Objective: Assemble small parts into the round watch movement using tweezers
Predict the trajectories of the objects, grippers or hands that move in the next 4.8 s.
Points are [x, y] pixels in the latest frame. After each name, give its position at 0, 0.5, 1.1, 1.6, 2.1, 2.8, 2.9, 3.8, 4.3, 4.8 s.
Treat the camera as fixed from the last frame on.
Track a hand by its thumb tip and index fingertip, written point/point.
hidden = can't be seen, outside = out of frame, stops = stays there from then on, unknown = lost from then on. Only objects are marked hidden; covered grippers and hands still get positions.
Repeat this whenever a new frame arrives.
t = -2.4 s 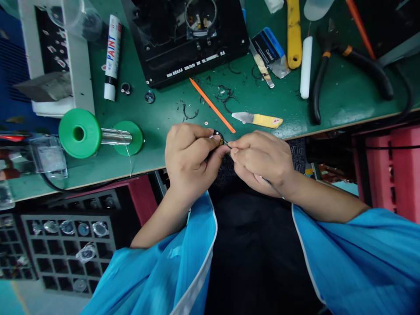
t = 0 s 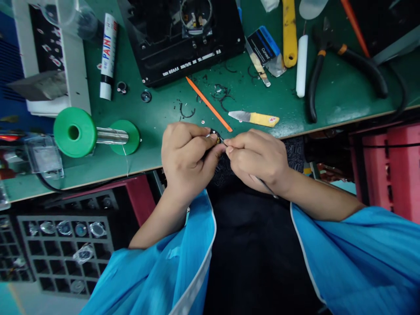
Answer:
black tweezers: [250, 171] [254, 170] [249, 172] [249, 172] [251, 171] [261, 158] [262, 157] [269, 160] [281, 141] [287, 139]
left hand: [226, 145]/[221, 144] [226, 144]/[223, 144] [226, 144]/[222, 144] [225, 144]/[222, 144] [225, 145]/[221, 144] [225, 146]/[217, 144] [225, 146]/[217, 144] [224, 155]/[221, 152] [210, 172]/[203, 178] unknown
right hand: [229, 150]/[231, 162] [229, 151]/[232, 162] [230, 152]/[230, 161] [229, 152]/[230, 162] [231, 152]/[230, 160] [233, 151]/[230, 156] [233, 151]/[231, 155] [232, 165]/[231, 167] [248, 158]/[250, 146] [248, 153]/[249, 143]

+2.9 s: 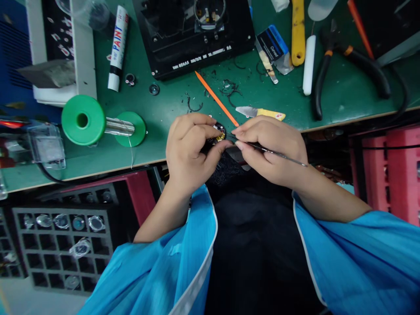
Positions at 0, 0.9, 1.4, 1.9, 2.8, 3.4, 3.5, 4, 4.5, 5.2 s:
black tweezers: [268, 151] [275, 153] [289, 133] [295, 131] [295, 130] [295, 132] [295, 132] [294, 128] [280, 117] [276, 94]
left hand: [230, 140]/[223, 138] [230, 149]/[228, 146] [217, 164]/[208, 171] unknown
right hand: [239, 145]/[237, 149] [238, 158]/[238, 159] [255, 151]/[259, 138] [256, 146]/[258, 135] [255, 148]/[258, 135] [254, 145]/[255, 137] [253, 144]/[253, 136] [255, 140]/[254, 126] [267, 160]/[256, 97] [282, 133]/[264, 72]

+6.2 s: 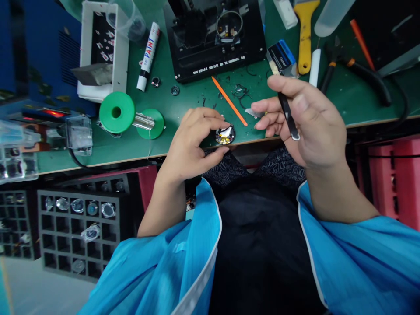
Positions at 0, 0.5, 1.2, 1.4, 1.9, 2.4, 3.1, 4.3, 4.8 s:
black tweezers: [284, 103] [300, 103] [268, 145] [268, 152] [267, 155] [266, 155] [266, 155] stops
left hand: [228, 148]/[231, 128] [231, 146]/[240, 133] [240, 145]/[234, 127] [243, 149]/[227, 121] [242, 141]/[220, 132] [243, 144]/[223, 131] [242, 145]/[221, 134] [241, 143]/[220, 133] [241, 141]/[219, 133]
right hand: [291, 96]/[269, 83] [264, 124]/[251, 117] [251, 144]/[243, 141] [252, 148]/[247, 151] [246, 147]/[243, 152] [246, 147]/[248, 156] stops

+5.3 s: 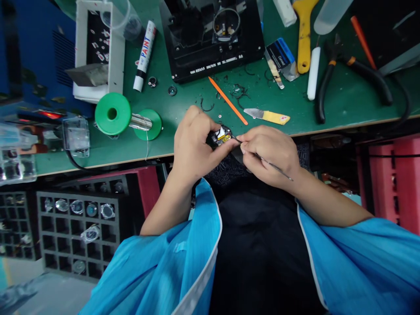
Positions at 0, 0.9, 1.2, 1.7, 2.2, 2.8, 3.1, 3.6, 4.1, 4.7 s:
black tweezers: [262, 158] [263, 94] stops
yellow-handled small knife: [267, 116] [268, 120] [269, 125] [254, 139] [250, 143] [251, 143] [251, 143] [250, 144] stops
right hand: [244, 147]/[243, 158] [266, 125]/[270, 121] [270, 126]/[272, 125] [246, 151]/[238, 143] [234, 148]/[236, 146] [239, 143]/[239, 145] [240, 143]/[241, 148] [239, 142]/[242, 151] stops

